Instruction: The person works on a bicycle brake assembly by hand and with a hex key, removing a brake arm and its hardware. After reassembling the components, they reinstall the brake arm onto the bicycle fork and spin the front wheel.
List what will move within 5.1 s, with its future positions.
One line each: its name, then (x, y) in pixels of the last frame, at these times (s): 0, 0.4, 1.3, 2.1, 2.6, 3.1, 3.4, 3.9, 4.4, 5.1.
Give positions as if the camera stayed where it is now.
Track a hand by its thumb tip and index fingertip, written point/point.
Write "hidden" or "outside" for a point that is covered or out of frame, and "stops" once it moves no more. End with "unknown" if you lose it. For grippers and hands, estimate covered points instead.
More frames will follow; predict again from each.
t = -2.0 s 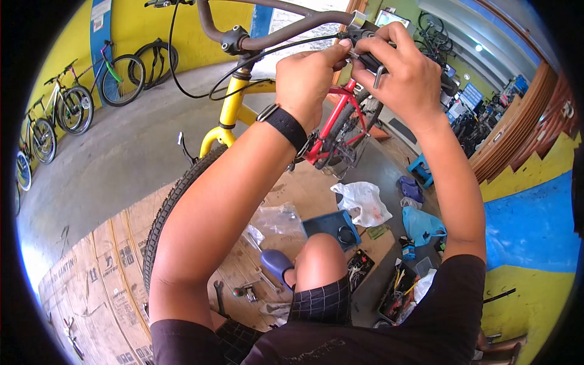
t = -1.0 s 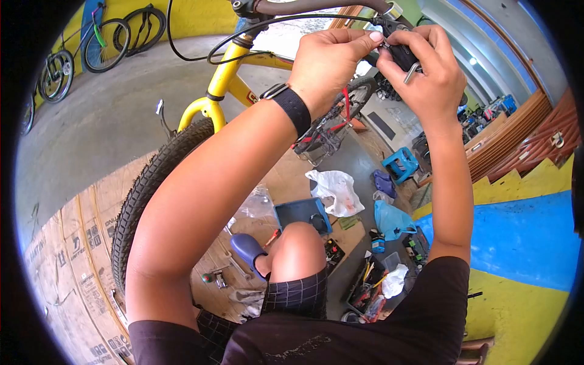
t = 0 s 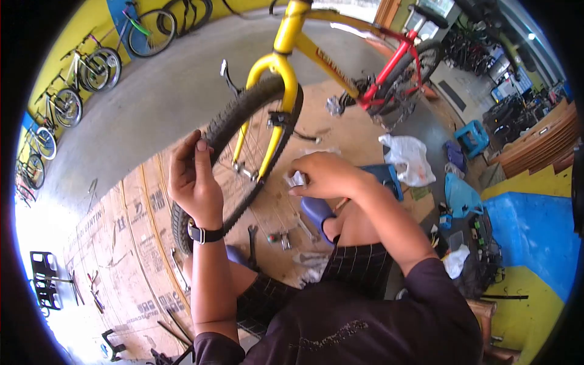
silver L-shaped hex key: (297, 180) (285, 167) (261, 138) (259, 140) (257, 137) (255, 138) (258, 134) (222, 171) (257, 137) (261, 136)
left hand: (201, 144)/(196, 130) (244, 170)/(241, 159) (278, 147)/(264, 132) (280, 147)/(265, 131) (271, 151)/(257, 134) (271, 151)/(255, 135) (276, 148)/(260, 131) (285, 144)/(269, 128) (285, 145)/(268, 129) (283, 148)/(265, 132)
right hand: (295, 191)/(297, 178) (279, 236)/(292, 232) (238, 200)/(240, 190) (234, 199)/(236, 191) (222, 188)/(229, 175) (231, 178)/(230, 172) (240, 168)/(241, 168) (239, 171)/(240, 169) (236, 176)/(239, 172) (232, 176)/(237, 172)

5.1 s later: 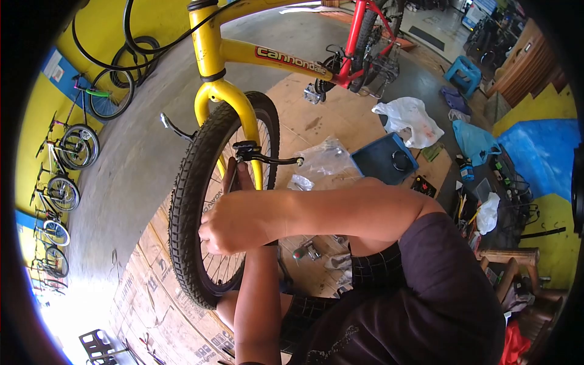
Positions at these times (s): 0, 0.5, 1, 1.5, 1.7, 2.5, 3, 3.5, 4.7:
silver L-shaped hex key: (232, 182) (231, 177) (231, 180) (228, 189) (210, 241) (203, 238) (213, 238) hidden (233, 137)
left hand: (265, 179)/(240, 167) (266, 179)/(239, 166) (266, 182)/(239, 169) (268, 183)/(239, 170) (272, 176)/(243, 164) (268, 172)/(238, 160) (263, 176)/(232, 164) (260, 179)/(229, 168) (275, 168)/(233, 146)
right hand: (218, 241)/(222, 234) (221, 231)/(225, 227) (220, 235)/(228, 230) (222, 239)/(220, 231) (221, 235)/(220, 226) (221, 231)/(216, 225) (222, 238)/(221, 229) (222, 236)/(217, 231) (231, 139)/(223, 129)

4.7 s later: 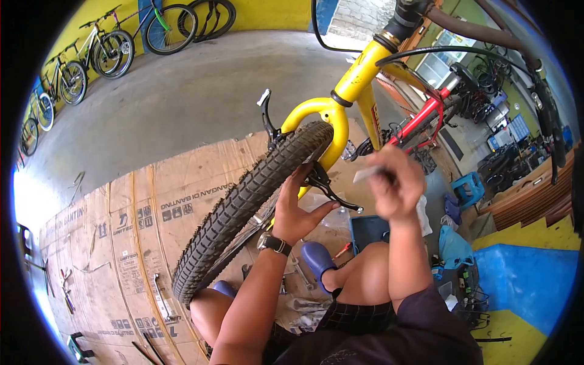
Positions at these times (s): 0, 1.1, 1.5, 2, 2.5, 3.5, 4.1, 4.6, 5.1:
silver L-shaped hex key: (370, 173) (350, 171) (357, 176) (354, 170) (353, 172) (351, 169) (342, 174) (344, 175) (346, 168)
black V-brake arm: (330, 193) (322, 160) (333, 168) (327, 160) (323, 160) (327, 158) (330, 160) (330, 159) (326, 154)
left hand: (335, 205)/(308, 166) (315, 186)/(303, 165) (311, 178)/(301, 165) (319, 178)/(304, 167) (321, 172)/(306, 162) stops
right hand: (365, 173)/(367, 162) (337, 149)/(336, 139) (349, 167)/(337, 131) (340, 150)/(337, 134) (336, 145)/(336, 136) (337, 148)/(335, 138) (343, 148)/(333, 134) (339, 147)/(333, 141) (336, 138)/(334, 140)

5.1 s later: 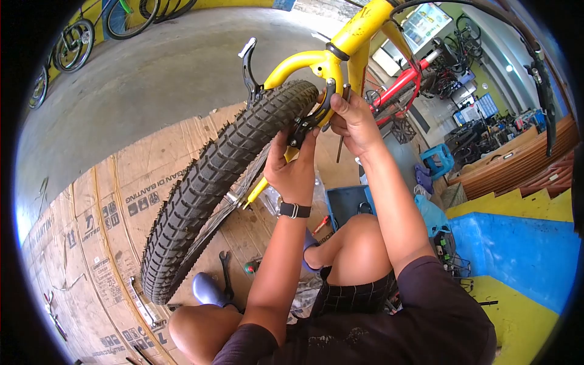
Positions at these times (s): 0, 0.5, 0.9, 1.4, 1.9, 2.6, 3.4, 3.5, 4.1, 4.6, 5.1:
silver L-shaped hex key: (343, 128) (342, 127) (341, 128) (341, 127) (341, 127) (341, 128) (342, 143) (345, 144) hidden hidden hidden
black V-brake arm: (318, 113) (317, 114) (318, 114) (321, 114) (319, 114) (318, 114) (325, 126) (328, 130) (320, 162) stops
left hand: (311, 134)/(289, 123) (311, 134)/(290, 124) (310, 134)/(288, 122) (310, 135)/(288, 123) (310, 135)/(288, 124) (313, 133)/(290, 124) (313, 139)/(287, 128) (305, 144)/(284, 130) (294, 151)/(290, 127) (290, 150)/(288, 129) (277, 151)/(276, 139)
right hand: (333, 93)/(326, 98) (332, 93)/(328, 96) (331, 93)/(331, 97) (334, 97)/(327, 99) (333, 95)/(329, 98) (331, 95)/(331, 99) (348, 117)/(326, 98) (352, 125)/(327, 98) (317, 149)/(307, 159) (315, 146)/(304, 159) (314, 149)/(302, 156)

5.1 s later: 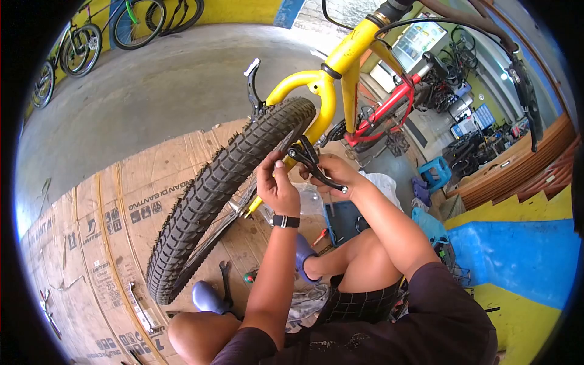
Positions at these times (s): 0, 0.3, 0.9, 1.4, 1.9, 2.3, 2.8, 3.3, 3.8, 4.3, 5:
silver L-shaped hex key: hidden (352, 172) (350, 171) (349, 172) (360, 166) (352, 152) (332, 157) (330, 155) (329, 152) stops
black V-brake arm: (316, 171) (321, 160) (323, 160) (323, 161) (324, 154) (324, 147) (325, 145) (322, 139) (318, 134) (311, 130) (314, 130)
left hand: (277, 161)/(276, 150) (291, 164)/(301, 164) (300, 161)/(303, 165) (304, 161)/(311, 164) (301, 160)/(312, 167) (294, 154)/(281, 142) (307, 153)/(287, 136) (307, 152)/(287, 144) (311, 148)/(290, 142) (307, 149)/(285, 138) (308, 145)/(289, 141)
right hand: (311, 159)/(300, 167) (348, 148)/(337, 156) (348, 148)/(343, 157) (347, 149)/(344, 159) (363, 151)/(349, 149) (351, 137)/(341, 115) (352, 134)/(322, 106) (350, 124)/(319, 116) (344, 114)/(319, 112) (332, 101)/(323, 115) (335, 103)/(318, 116)

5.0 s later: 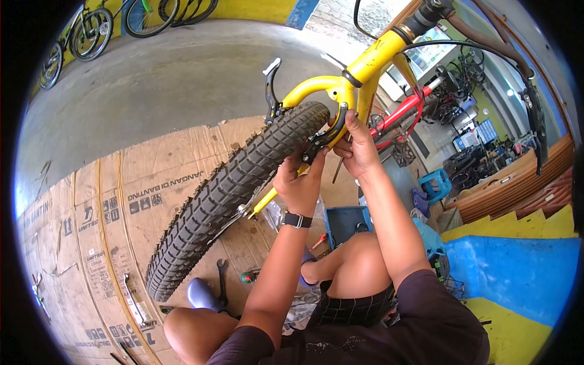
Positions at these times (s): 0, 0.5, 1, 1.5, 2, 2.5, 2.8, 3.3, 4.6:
silver L-shaped hex key: (343, 155) (348, 167) (362, 185) (342, 197) (343, 202) stops
black V-brake arm: (329, 136) (335, 145) (337, 156) (334, 166) (337, 166) (340, 167) (342, 171) stops
left hand: (322, 151)/(303, 145) (322, 156)/(300, 143) (324, 162)/(307, 136) (324, 166)/(312, 139) (317, 157)/(315, 137) (324, 158)/(326, 141) stops
right hand: (353, 111)/(334, 122) (365, 130)/(343, 132) (351, 168)/(337, 163) (336, 158)/(326, 157) (334, 154)/(328, 162) (336, 153)/(333, 163) (340, 155)/(335, 163) (340, 155)/(335, 163) (335, 157)/(334, 168)

